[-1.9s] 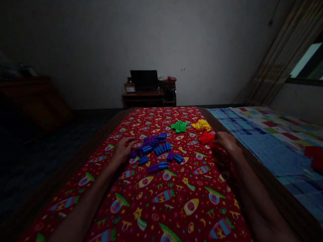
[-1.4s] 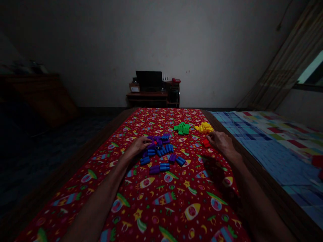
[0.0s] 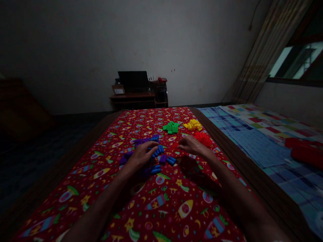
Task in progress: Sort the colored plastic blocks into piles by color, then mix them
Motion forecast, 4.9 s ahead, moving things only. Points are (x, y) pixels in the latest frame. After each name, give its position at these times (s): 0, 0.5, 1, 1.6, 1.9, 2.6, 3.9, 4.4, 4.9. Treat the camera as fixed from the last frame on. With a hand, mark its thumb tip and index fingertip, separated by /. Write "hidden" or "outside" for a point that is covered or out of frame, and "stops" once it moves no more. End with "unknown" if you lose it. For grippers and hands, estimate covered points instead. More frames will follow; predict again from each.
red plastic block: (177, 146) (199, 136) hidden hidden hidden hidden hidden hidden hidden
purple plastic block: hidden hidden hidden hidden hidden hidden (142, 152) (150, 152) (174, 144)
bunch of blue plastic blocks: (156, 153) (156, 153) (156, 153) (145, 172) (147, 174) (145, 184) stops
left hand: (158, 147)/(159, 146) (132, 139)/(134, 138) (138, 138)/(141, 137) (142, 154)/(145, 150) (150, 156)/(148, 158) (135, 159)/(136, 155) (141, 154)/(144, 149) (148, 154)/(149, 150) (140, 155)/(141, 149)
right hand: (180, 147)/(182, 151) (197, 134)/(198, 135) (154, 134)/(152, 138) (148, 156)/(147, 146) (148, 148)/(150, 147) (167, 144)/(166, 146) (176, 139)/(175, 143) (154, 147)/(151, 148) (158, 165)/(154, 162)

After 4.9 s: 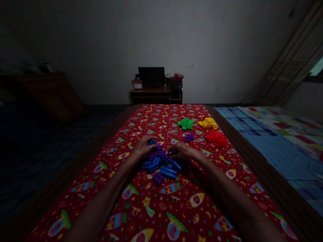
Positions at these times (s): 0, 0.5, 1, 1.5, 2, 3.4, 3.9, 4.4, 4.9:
purple plastic block: (159, 149) (159, 147) (181, 138) hidden hidden hidden hidden hidden hidden
purple plastic block: hidden hidden hidden (163, 144) (194, 133) hidden hidden hidden hidden
blue plastic block: (152, 143) (148, 144) (144, 145) stops
left hand: (155, 145)/(156, 140) (157, 150)/(159, 145) (163, 151)/(164, 143) (162, 145)/(161, 142) (154, 158)/(157, 153) (162, 145)/(166, 143) (161, 145)/(165, 144) (161, 145)/(165, 145) (154, 151)/(158, 147)
right hand: (171, 156)/(168, 153) (190, 135)/(185, 133) (180, 139)/(182, 143) (182, 137)/(181, 138) (195, 131)/(195, 135) (198, 134)/(196, 134) (199, 137)/(196, 134) (199, 137)/(197, 136) (197, 135)/(196, 136)

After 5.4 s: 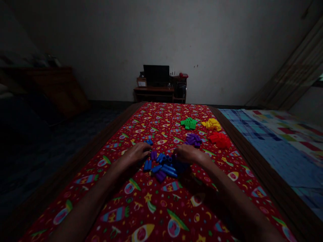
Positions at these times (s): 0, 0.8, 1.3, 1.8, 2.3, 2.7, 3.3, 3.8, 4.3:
purple plastic block: (160, 175) (160, 175) (160, 175) (160, 175) (160, 175) (160, 175) (172, 151) (181, 134) (193, 135)
purple plastic block: (154, 155) (158, 147) (165, 145) (194, 136) hidden hidden hidden hidden hidden
purple plastic block: hidden hidden hidden (144, 151) (165, 149) (187, 139) hidden hidden hidden
left hand: (149, 152)/(153, 151) (157, 149)/(158, 143) (164, 149)/(163, 143) (142, 154)/(145, 153) (165, 152)/(164, 142) (163, 162)/(162, 162) (166, 168)/(164, 166) (163, 142)/(161, 143) (141, 137)/(143, 136)
right hand: (179, 155)/(174, 155) (190, 136)/(190, 136) (168, 145)/(165, 145) (195, 131)/(194, 133) (167, 148)/(163, 148) (190, 139)/(192, 142) (188, 138)/(187, 139) (180, 134)/(181, 136) (194, 131)/(194, 132)

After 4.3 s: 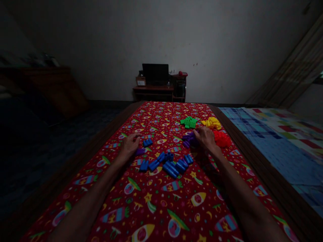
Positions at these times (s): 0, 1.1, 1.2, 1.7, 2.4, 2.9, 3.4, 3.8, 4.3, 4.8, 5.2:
purple plastic block: (140, 151) (140, 151) (140, 151) hidden hidden (183, 138) hidden hidden hidden hidden hidden
blue plastic block: (147, 143) (147, 143) (147, 143) (147, 143) (147, 143) (154, 145) hidden hidden hidden hidden hidden
blue plastic block: hidden hidden hidden hidden hidden hidden hidden hidden (174, 151) (177, 153) (179, 155)
bunch of blue plastic blocks: (169, 165) (169, 165) (168, 164) (167, 161) (165, 163) (165, 163) (163, 161) (163, 149) stops
left hand: (140, 137)/(142, 136) (175, 168)/(180, 157) (180, 178)/(186, 167) (161, 152)/(163, 147) (166, 149)/(166, 143) (154, 144)/(157, 140) (163, 176)/(164, 153) (161, 157)/(161, 141) (159, 152)/(160, 143) (158, 150)/(159, 142) (157, 149)/(160, 143)
right hand: (193, 131)/(194, 131) (189, 146)/(185, 140) (192, 140)/(190, 137) (182, 142)/(181, 145) (170, 150)/(168, 148) (186, 139)/(184, 137) (169, 176)/(167, 154) (174, 153)/(170, 144) (187, 148)/(185, 145) (169, 159)/(168, 151) (180, 160)/(178, 154)

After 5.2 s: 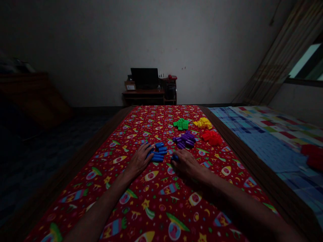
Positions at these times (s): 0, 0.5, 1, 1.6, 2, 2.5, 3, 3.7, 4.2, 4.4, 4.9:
blue plastic block: (175, 157) (188, 156) (205, 155) stops
bunch of blue plastic blocks: (158, 153) (158, 153) (158, 153) (158, 153) (158, 153) (158, 153) (158, 153) (158, 153) (158, 153) (157, 158) (158, 161)
left hand: (152, 154)/(154, 147) (150, 151)/(151, 144) (149, 152)/(151, 145) (148, 151)/(151, 146) (149, 151)/(151, 147) (149, 151)/(151, 147) (149, 151)/(151, 146) (148, 151)/(151, 146) (149, 151)/(152, 147) (149, 152)/(153, 148) (158, 163)/(159, 153)
right hand: (176, 163)/(173, 156) (187, 156)/(184, 154) (169, 164)/(164, 162) (189, 126)/(192, 128) (188, 131)/(189, 131) (178, 134)/(178, 134) (180, 131)/(180, 132) (168, 132)/(170, 134) unknown

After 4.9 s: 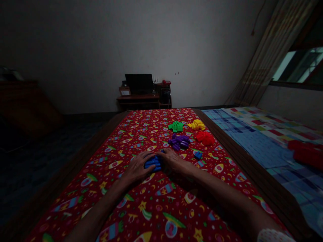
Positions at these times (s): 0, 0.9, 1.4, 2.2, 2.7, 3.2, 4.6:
blue plastic block: hidden (166, 160) (195, 160) (198, 155) (198, 155) hidden hidden
blue plastic block: hidden hidden hidden (175, 168) (182, 171) (197, 156) (198, 154)
blue plastic block: hidden hidden hidden (158, 156) (158, 156) (162, 156) (183, 165)
bunch of blue plastic blocks: (153, 163) (146, 160) stops
left hand: (154, 166)/(155, 156) (164, 162)/(163, 161) (165, 162)/(168, 157) (174, 171)/(175, 164) (179, 175)/(181, 171) (161, 160)/(164, 156) (174, 167)/(176, 160)
right hand: (163, 161)/(156, 155) (190, 157)/(185, 152) (198, 160)/(196, 158) (203, 157)/(203, 155) (186, 173)/(184, 172) (199, 155)/(197, 152) (187, 165)/(181, 159)

